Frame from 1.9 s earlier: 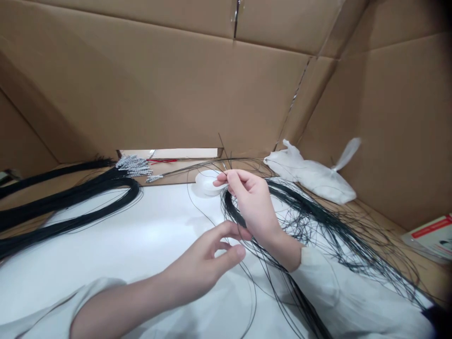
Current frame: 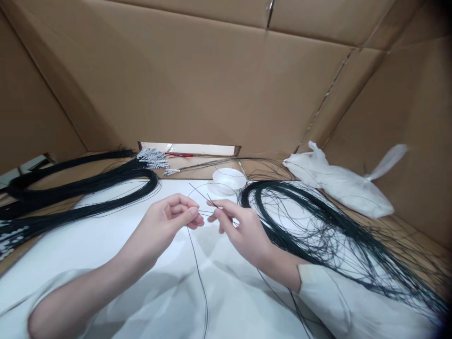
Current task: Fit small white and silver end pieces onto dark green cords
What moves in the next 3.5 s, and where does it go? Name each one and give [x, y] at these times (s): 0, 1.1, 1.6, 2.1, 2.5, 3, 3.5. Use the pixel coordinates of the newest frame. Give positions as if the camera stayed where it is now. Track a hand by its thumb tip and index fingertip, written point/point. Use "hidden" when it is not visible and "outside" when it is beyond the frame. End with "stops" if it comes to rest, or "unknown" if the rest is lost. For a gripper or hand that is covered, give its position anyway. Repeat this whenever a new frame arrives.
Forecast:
dark green cord: [191, 235] [173, 226] [174, 225] [176, 222] [177, 226] [177, 224] [181, 226]
small bunch of dark green cords: [253, 261] [253, 260] [318, 222] [253, 253] [253, 262] stops
left hand: [201, 206]/[199, 212] [200, 208]/[198, 210] [197, 207]/[194, 211] [200, 213]/[199, 215] [199, 218]/[200, 220] [197, 216]/[196, 218] [194, 218]/[196, 215]
right hand: [218, 212]/[207, 206] [218, 213]/[210, 208] [302, 150]/[300, 147] [216, 211]/[217, 213] [205, 225]/[208, 228] [210, 224]/[210, 230] [209, 235]/[210, 242]

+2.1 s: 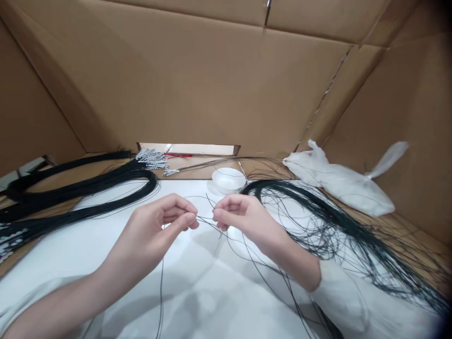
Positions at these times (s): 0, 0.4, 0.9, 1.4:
right hand: [214, 212]/[215, 214] [203, 226]/[206, 230] [208, 225]/[208, 231] [206, 236]/[207, 243]

